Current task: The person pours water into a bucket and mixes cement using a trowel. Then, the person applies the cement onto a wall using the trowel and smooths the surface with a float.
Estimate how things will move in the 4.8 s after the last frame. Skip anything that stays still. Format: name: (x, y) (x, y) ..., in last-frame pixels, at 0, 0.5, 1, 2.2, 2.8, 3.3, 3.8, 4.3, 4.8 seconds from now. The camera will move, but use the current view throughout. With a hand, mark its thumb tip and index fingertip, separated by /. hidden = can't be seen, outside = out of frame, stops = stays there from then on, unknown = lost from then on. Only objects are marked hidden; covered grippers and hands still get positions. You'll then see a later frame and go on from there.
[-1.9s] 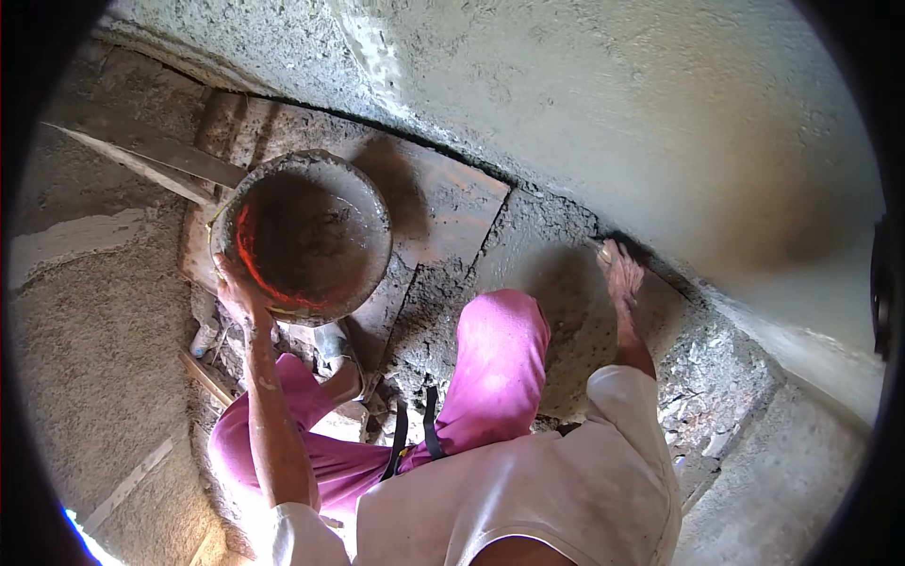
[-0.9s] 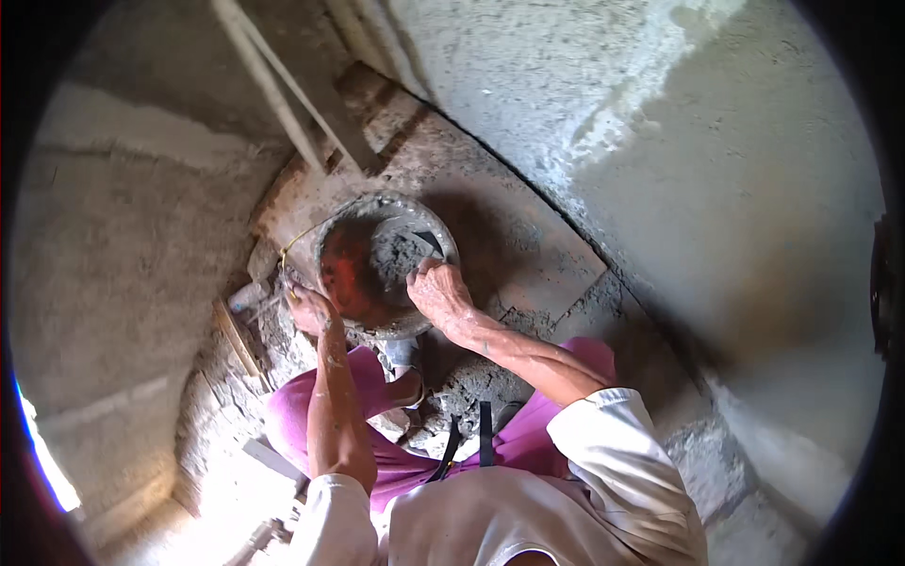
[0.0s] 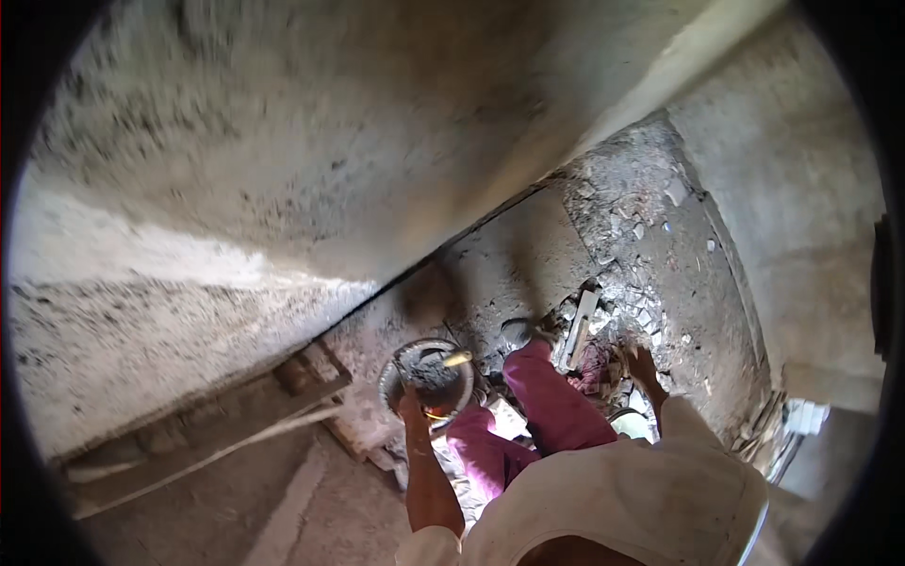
cement-coated bucket with yellow cord handle: (427, 381) (467, 342) (453, 320) (530, 311) (528, 308) (529, 308) stops
pointed trowel with wooden handle: (444, 364) (492, 337) (478, 325) (550, 337) (544, 328) stops
small translucent plastic cup: hidden hidden hidden hidden hidden hidden hidden (638, 440) (580, 348)
left hand: (409, 375)/(413, 378) (431, 333)/(431, 347) (449, 310)/(441, 321) (500, 269)/(499, 262) (496, 281)/(486, 274) (494, 280)/(483, 272) (495, 274)/(489, 270) (506, 275)/(505, 282) (512, 279)/(504, 270)
right hand: (630, 350)/(635, 347) (587, 409)/(601, 395) (518, 515)/(529, 513) (592, 441)/(603, 429) (581, 403)/(588, 393) (583, 398)/(588, 391) (595, 438)/(600, 433) (633, 446)/(640, 445) (585, 362)/(591, 353)

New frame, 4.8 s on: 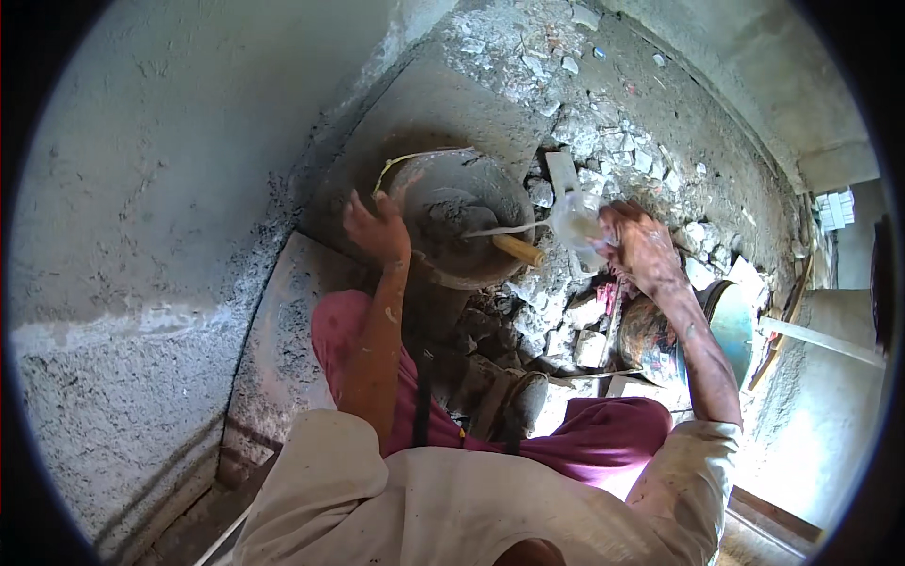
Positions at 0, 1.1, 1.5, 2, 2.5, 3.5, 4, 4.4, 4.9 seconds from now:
cement-coated bucket with yellow cord handle: (461, 219) (463, 218) (462, 235) (458, 232) (460, 236) (469, 246) stops
pointed trowel with wooden handle: (495, 241) (495, 241) (495, 241) (492, 261) (470, 276) (468, 281) (484, 258) (472, 275) (483, 249)
small translucent plastic cup: (580, 226) (741, 355) hidden hidden hidden hidden hidden hidden hidden
left hand: (383, 193)/(365, 191) (421, 212)/(410, 199) (422, 225)/(415, 211) (427, 205)/(421, 202) (432, 209)/(427, 200) (434, 218)/(431, 207) (435, 217)/(432, 205) (434, 216)/(431, 206) (429, 217)/(425, 207)
right hand: (608, 245)/(607, 222) (745, 356)/(750, 364) (590, 299)/(602, 270) (504, 273)/(511, 262) (490, 293)/(482, 273) (483, 302)/(486, 291) (483, 281)/(487, 270) (470, 297)/(475, 300) (481, 277)/(484, 270)

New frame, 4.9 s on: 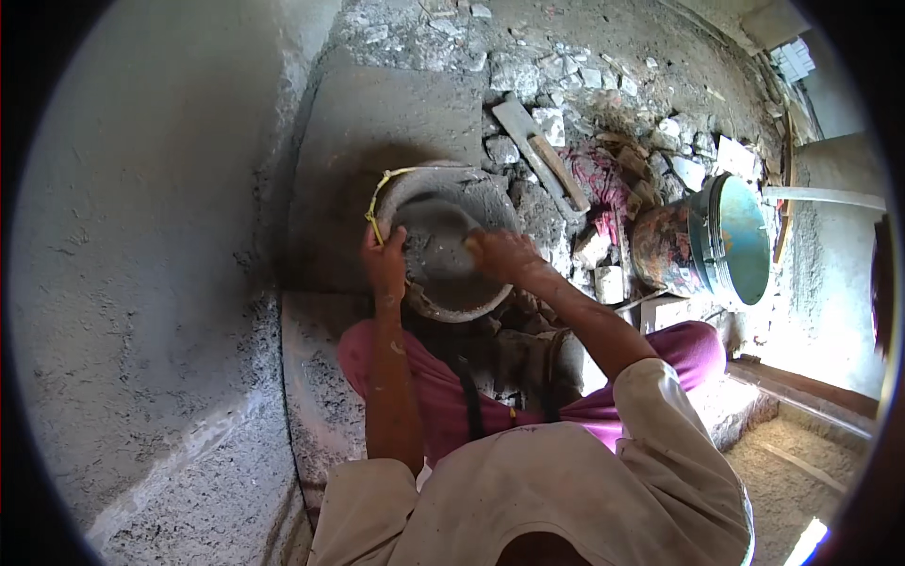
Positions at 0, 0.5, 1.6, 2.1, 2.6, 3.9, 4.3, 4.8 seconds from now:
cement-coated bucket with yellow cord handle: (447, 242) (449, 246) (440, 248) (447, 239) (445, 238) (428, 251) (408, 347) outside
pointed trowel with wooden handle: (467, 239) (454, 265) (461, 285) (465, 232) (490, 201) (559, 216) hidden hidden
left hand: (400, 233)/(393, 223) (402, 230)/(394, 220) (394, 235)/(384, 223) (401, 241)/(397, 233) (395, 224)/(378, 211) (400, 325)/(401, 301) (388, 406)/(371, 389) unknown
right hand: (475, 267)/(476, 257) (466, 283)/(465, 273) (473, 286)/(476, 284) (452, 253)/(458, 249) (456, 267)/(455, 259) (553, 268)/(542, 230) (753, 410)/(746, 353) unknown

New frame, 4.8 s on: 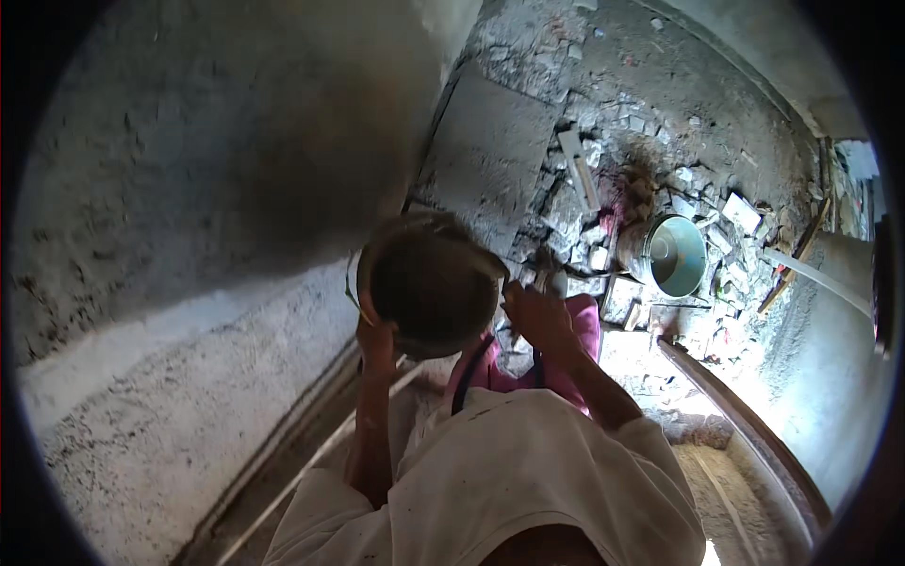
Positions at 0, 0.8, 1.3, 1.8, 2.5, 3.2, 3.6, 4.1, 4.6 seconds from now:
cement-coated bucket with yellow cord handle: (430, 286) (467, 308) (470, 282) (424, 285) (392, 271) (446, 241) (375, 265) (369, 274) (429, 263)
pointed trowel with wooden handle: (501, 282) (489, 330) (609, 277) outside (463, 285) (530, 185) outside (374, 245) (456, 288)
left hand: (392, 321)/(380, 304) (424, 337)/(416, 312) (435, 337)/(420, 318) (388, 321)/(371, 298) (354, 308)/(343, 287) (394, 277)/(383, 248) (351, 299)/(338, 276) (336, 313)/(321, 289) (384, 287)/(375, 268)
right hand: (507, 305)/(516, 291) (506, 346)/(505, 346) (625, 306)/(611, 300) outside (474, 297)/(482, 294) (554, 257)/(545, 240) outside (393, 271)/(393, 251) (470, 297)/(471, 309)

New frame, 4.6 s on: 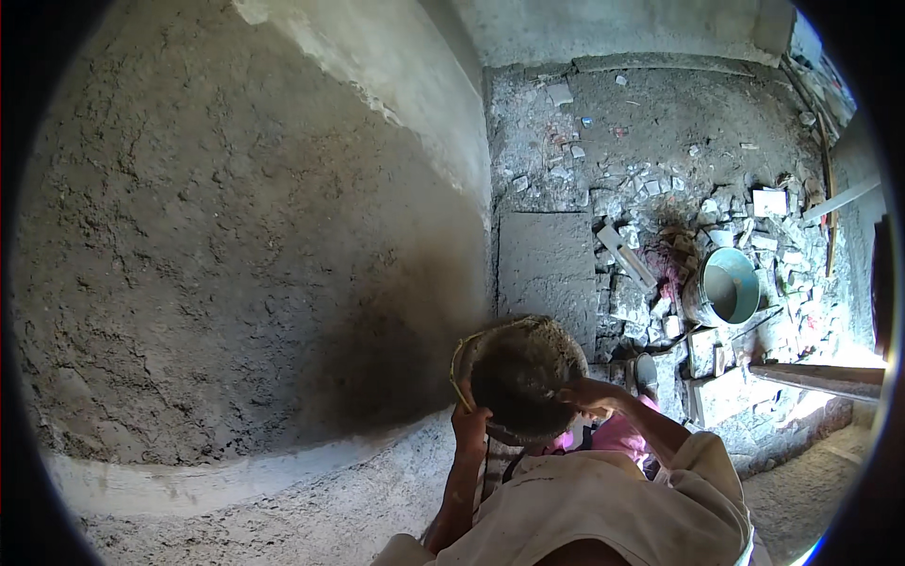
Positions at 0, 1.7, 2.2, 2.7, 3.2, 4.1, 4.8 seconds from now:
cement-coated bucket with yellow cord handle: (522, 379) (514, 363) (486, 361) (470, 406) (518, 378) (488, 432) (491, 431)
pointed trowel with wooden handle: (549, 392) (551, 372) (565, 147) (230, 223) (553, 383) (500, 214) (531, 413)
left hand: (490, 408)/(480, 395) (477, 391)/(471, 385) (464, 397)/(449, 385) (456, 434)/(434, 416) (489, 425)/(461, 399) (465, 466)/(445, 447) (470, 465)/(452, 446)
right hand: (561, 395)/(565, 405) (562, 377)/(566, 389) (542, 195)/(551, 185) (249, 268)/(253, 233) (559, 391)/(563, 385) (459, 230)/(472, 226) (535, 432)/(544, 423)

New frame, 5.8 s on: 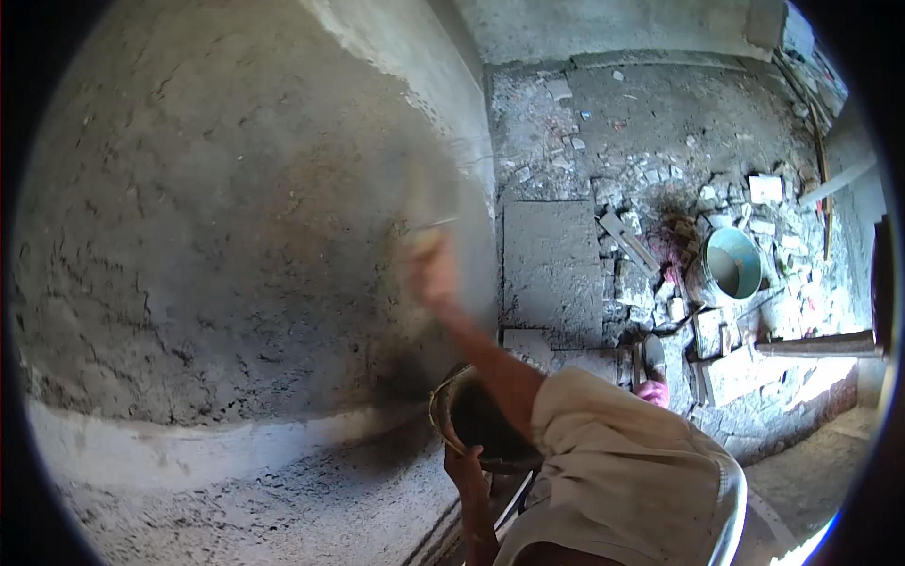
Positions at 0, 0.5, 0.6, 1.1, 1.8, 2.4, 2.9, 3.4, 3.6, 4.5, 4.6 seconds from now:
cement-coated bucket with yellow cord handle: (488, 422) (491, 418) (496, 412) (520, 373) (478, 433) (526, 420) (576, 384) (527, 417) (482, 448) (543, 398) (549, 394)
pointed trowel with wooden handle: (430, 219) (534, 383) (551, 377) (561, 381) (346, 199) (584, 388) (608, 379) (625, 206) (363, 295) (570, 407) (580, 401)
left hand: (479, 448)/(456, 430) (463, 453)/(445, 437) (472, 447)/(454, 430) (491, 408)/(478, 396) (463, 454)/(451, 446) (502, 458)/(478, 440) (544, 416)/(525, 403) (503, 452)/(486, 438) (474, 474)/(457, 459) (511, 427)/(493, 408) (503, 427)/(488, 412)
right hand: (412, 262)/(430, 245) (549, 396)/(546, 379) (564, 393)/(568, 381) (579, 387)/(583, 397) (331, 252)/(352, 224) (591, 405)/(586, 395) (629, 383)/(631, 393) (578, 243)/(594, 237) (368, 325)/(372, 310) (585, 420)/(584, 421) (585, 420)/(580, 420)

